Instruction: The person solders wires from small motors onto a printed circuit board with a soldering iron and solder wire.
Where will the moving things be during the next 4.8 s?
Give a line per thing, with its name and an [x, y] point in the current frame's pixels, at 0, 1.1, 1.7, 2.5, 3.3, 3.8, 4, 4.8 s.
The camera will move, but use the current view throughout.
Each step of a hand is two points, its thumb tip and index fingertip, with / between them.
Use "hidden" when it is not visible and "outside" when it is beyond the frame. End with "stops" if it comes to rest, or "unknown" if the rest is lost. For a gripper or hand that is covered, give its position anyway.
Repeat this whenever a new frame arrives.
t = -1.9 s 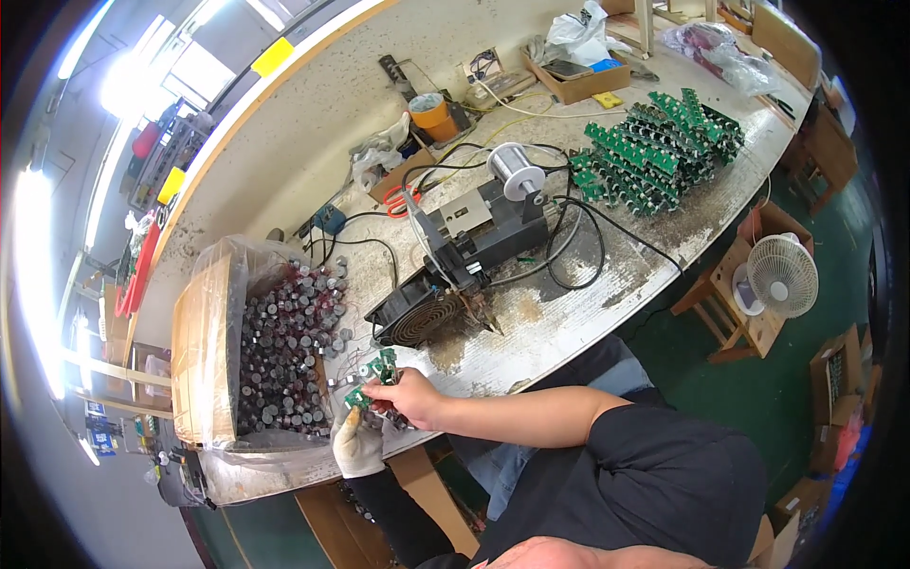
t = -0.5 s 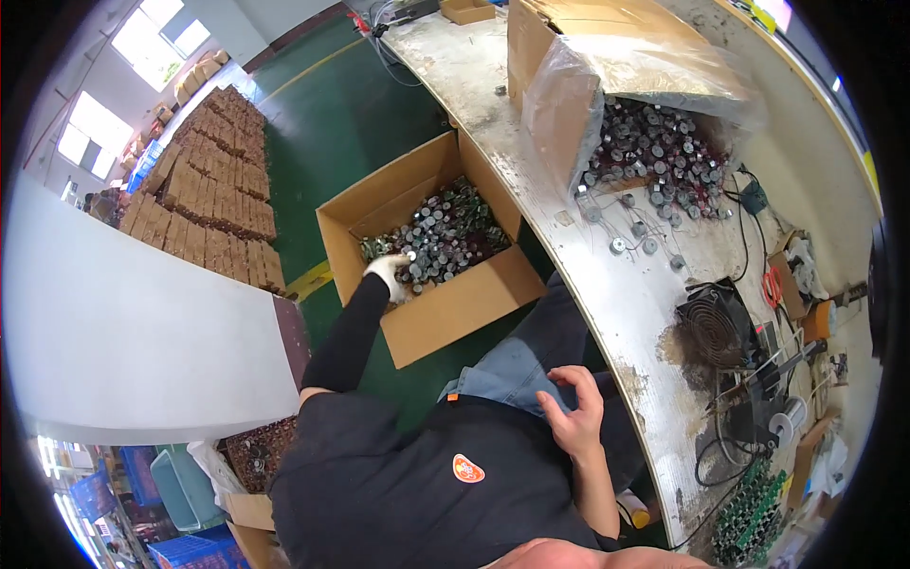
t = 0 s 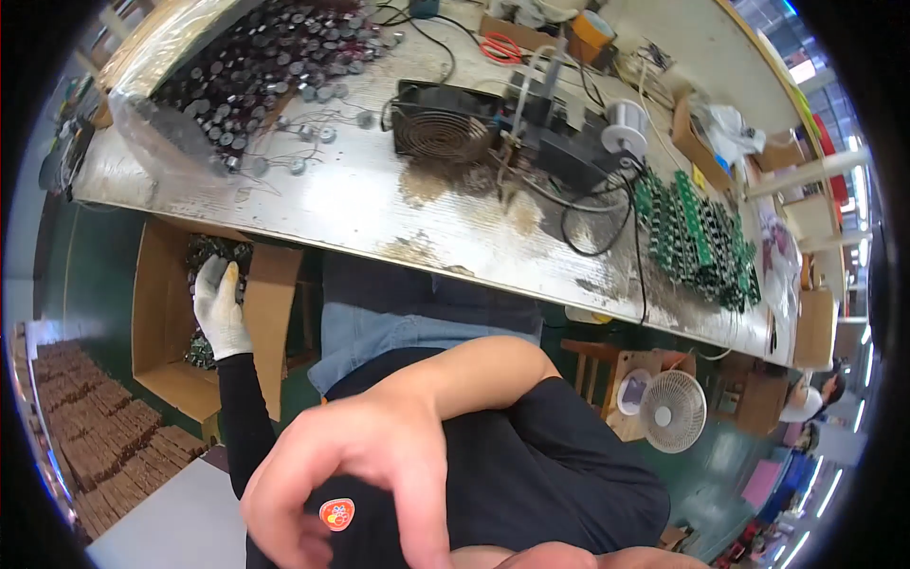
green circuit board strip: hidden hidden hidden [676, 258] [509, 285] [500, 278] stops
small silver motor with wires: [297, 166] hidden [330, 185] hidden hidden hidden hidden hidden
left hand: [230, 267]/[218, 257] [309, 166]/[301, 157] [332, 189]/[339, 186] [340, 170]/[349, 164] [476, 239]/[473, 239] [481, 244]/[482, 248] stops
right hand: outside [514, 349]/[508, 347] [691, 219]/[704, 210] [684, 249]/[702, 230] [515, 279]/[526, 240] [506, 276]/[523, 234] stops

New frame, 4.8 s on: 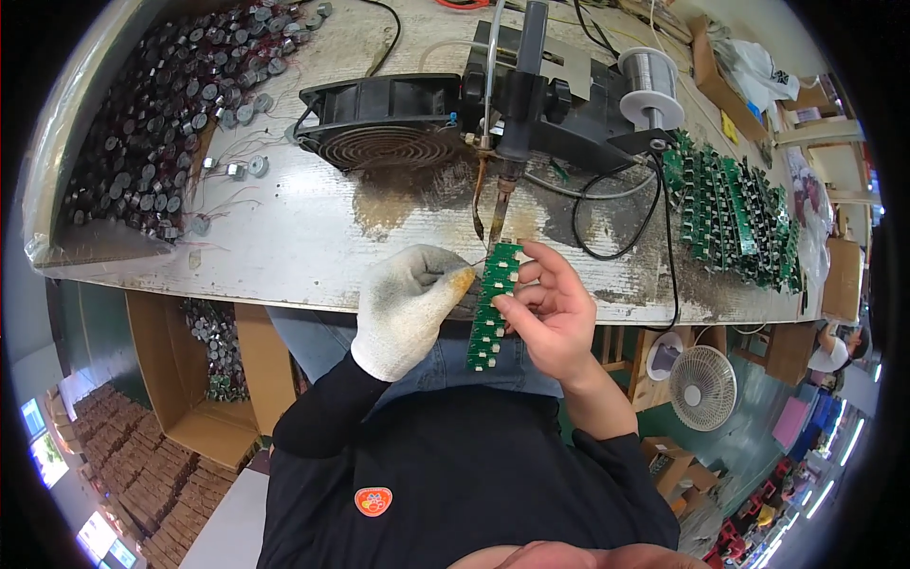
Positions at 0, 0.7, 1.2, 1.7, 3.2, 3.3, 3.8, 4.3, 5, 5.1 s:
green circuit board strip: [493, 306] [492, 309] [492, 311] hidden hidden [494, 308] [498, 311] [518, 287] [516, 266] [516, 269]
small silver motor with wires: [257, 166] [257, 166] [257, 166] [257, 166] [257, 166] [257, 166] [257, 166] [257, 166] [265, 202] hidden
left hand: [462, 274]/[465, 271] [462, 278]/[465, 274] [462, 268]/[464, 268] [463, 265]/[464, 262] [469, 263]/[467, 261] [468, 263]/[469, 261] [471, 262]/[474, 262] [433, 245]/[423, 213] [288, 198]/[275, 200] [290, 202]/[281, 202]

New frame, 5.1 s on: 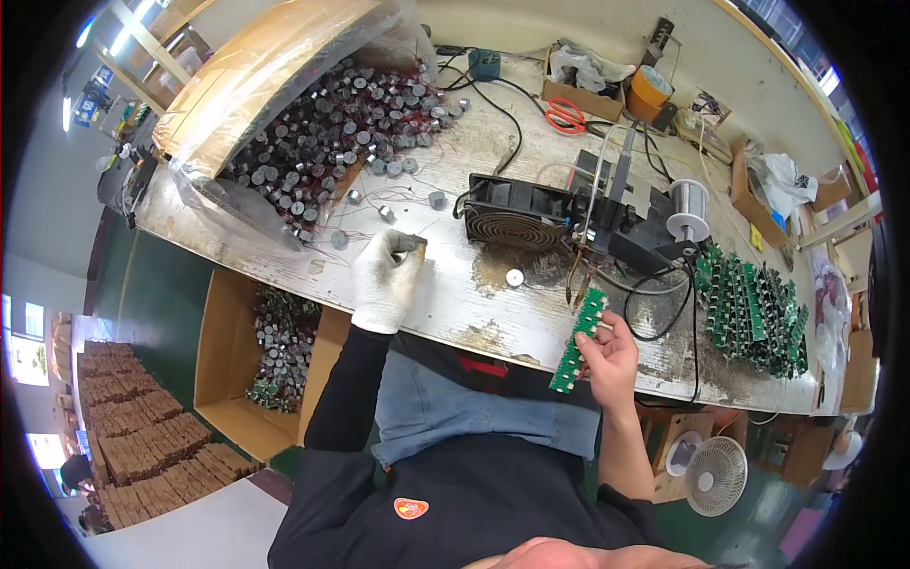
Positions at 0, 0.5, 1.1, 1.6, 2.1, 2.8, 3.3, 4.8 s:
green circuit board strip: [579, 340] [574, 342] [567, 350] [564, 349] [564, 348] [562, 352] [558, 354] [565, 350]
left hand: [422, 249]/[414, 247] [490, 301]/[488, 290] [545, 330]/[545, 331] [548, 327]/[543, 329] [548, 326]/[543, 330] [550, 327]/[542, 331] [545, 329]/[541, 333] [416, 206]/[414, 194]
right hand: [581, 337]/[592, 316] [574, 353]/[589, 317] [566, 362]/[580, 324] [562, 365]/[579, 323] [562, 364]/[579, 323] [560, 368]/[576, 326] [556, 369]/[571, 329] [566, 360]/[579, 323]

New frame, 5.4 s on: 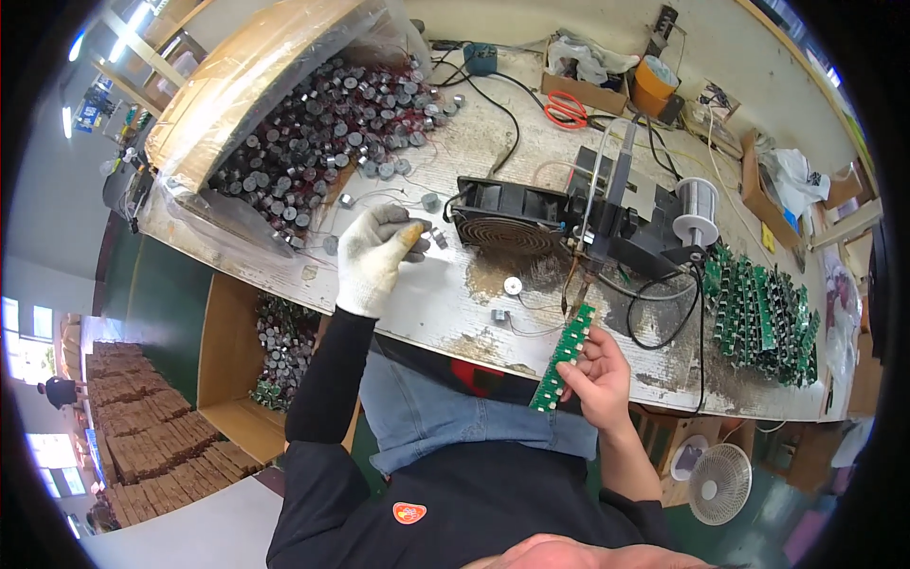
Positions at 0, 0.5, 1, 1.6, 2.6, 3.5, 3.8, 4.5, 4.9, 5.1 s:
green circuit board strip: [563, 357] [559, 355] [560, 344] [566, 345] [563, 347] [561, 349] [576, 343] [569, 339] stops
small silver motor with wires: [438, 238] [469, 286] [495, 305] [497, 306] [508, 297] [508, 296] [511, 283] stops
left hand: [417, 227]/[408, 216] [510, 325]/[508, 317] [540, 342]/[536, 330] [548, 341]/[538, 338] [546, 337]/[536, 336] [540, 336]/[531, 335] [488, 316]/[480, 283] [369, 249]/[371, 236] [475, 323]/[477, 310] [512, 335]/[513, 328]
right hand: [563, 368]/[577, 330] [560, 367]/[574, 328] [557, 370]/[582, 316] [560, 371]/[586, 317] [556, 375]/[583, 320] [554, 379]/[581, 323] [569, 364]/[596, 314] [564, 361]/[587, 313] stops

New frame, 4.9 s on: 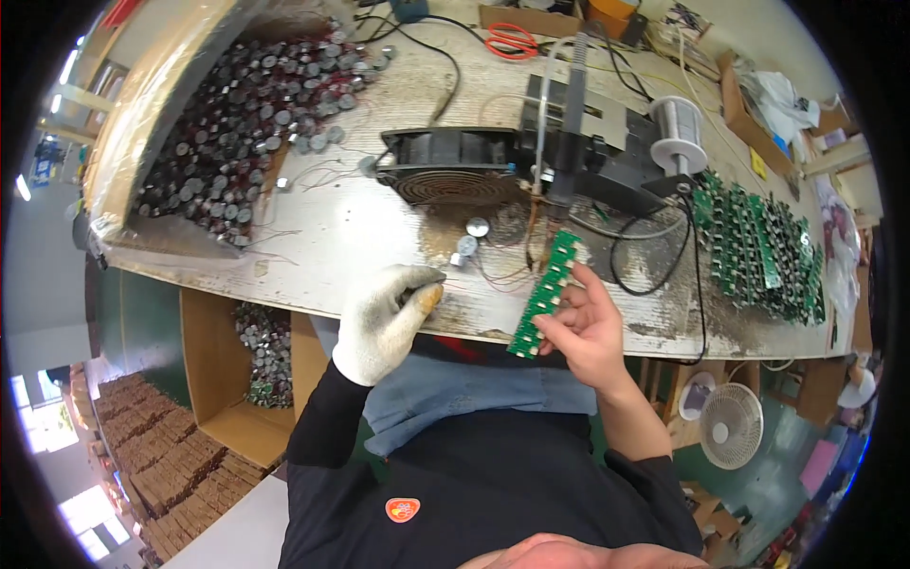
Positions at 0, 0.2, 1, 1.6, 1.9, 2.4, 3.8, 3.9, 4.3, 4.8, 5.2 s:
green circuit board strip: [545, 293] [542, 293] [549, 284] [548, 289] [546, 291] [548, 291] [557, 275] [555, 269] [558, 271] [555, 270] [551, 272]
small silver motor with wires: [367, 166] [367, 166] [367, 166] [367, 166] [367, 166] [367, 166] [356, 178] [354, 203] [382, 229] [426, 270] hidden
left hand: [434, 292]/[436, 276] [477, 301]/[479, 292] [509, 291]/[509, 290] [508, 297]/[509, 295] [509, 303]/[510, 302] [514, 305]/[515, 302] [352, 186]/[350, 182] [343, 205]/[339, 198] [359, 228]/[347, 212] [486, 291]/[482, 283] [518, 301]/[514, 302]
right hand: [539, 324]/[562, 264] [536, 330]/[562, 261] [543, 322]/[569, 253] [543, 325]/[569, 257] [541, 329]/[567, 258] [541, 328]/[568, 258] [543, 316]/[579, 242] [538, 319]/[578, 241] [543, 318]/[581, 242] [540, 319]/[574, 250] [540, 325]/[565, 259]

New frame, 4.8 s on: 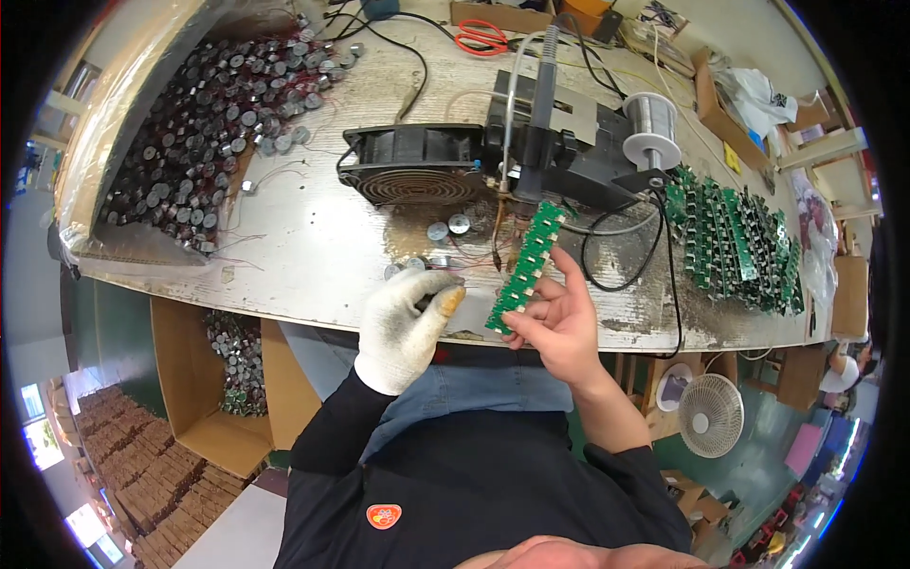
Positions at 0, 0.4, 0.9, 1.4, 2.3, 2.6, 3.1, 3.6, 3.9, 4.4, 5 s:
small silver motor with wires: [394, 272] hidden hidden hidden hidden hidden [409, 252] stops
small silver motor with wires: [249, 186] [249, 186] [249, 186] [249, 186] [249, 186] [249, 186] [264, 202] [280, 218] [313, 257] [441, 278] hidden
left hand: [456, 292]/[452, 283] [489, 301]/[485, 301] [485, 292]/[480, 298] [485, 295]/[484, 299] [488, 286]/[485, 288] [479, 299]/[474, 288] [300, 199]/[289, 178] [276, 200]/[278, 191] [293, 226]/[303, 218] [434, 286]/[439, 278] [486, 298]/[486, 298]

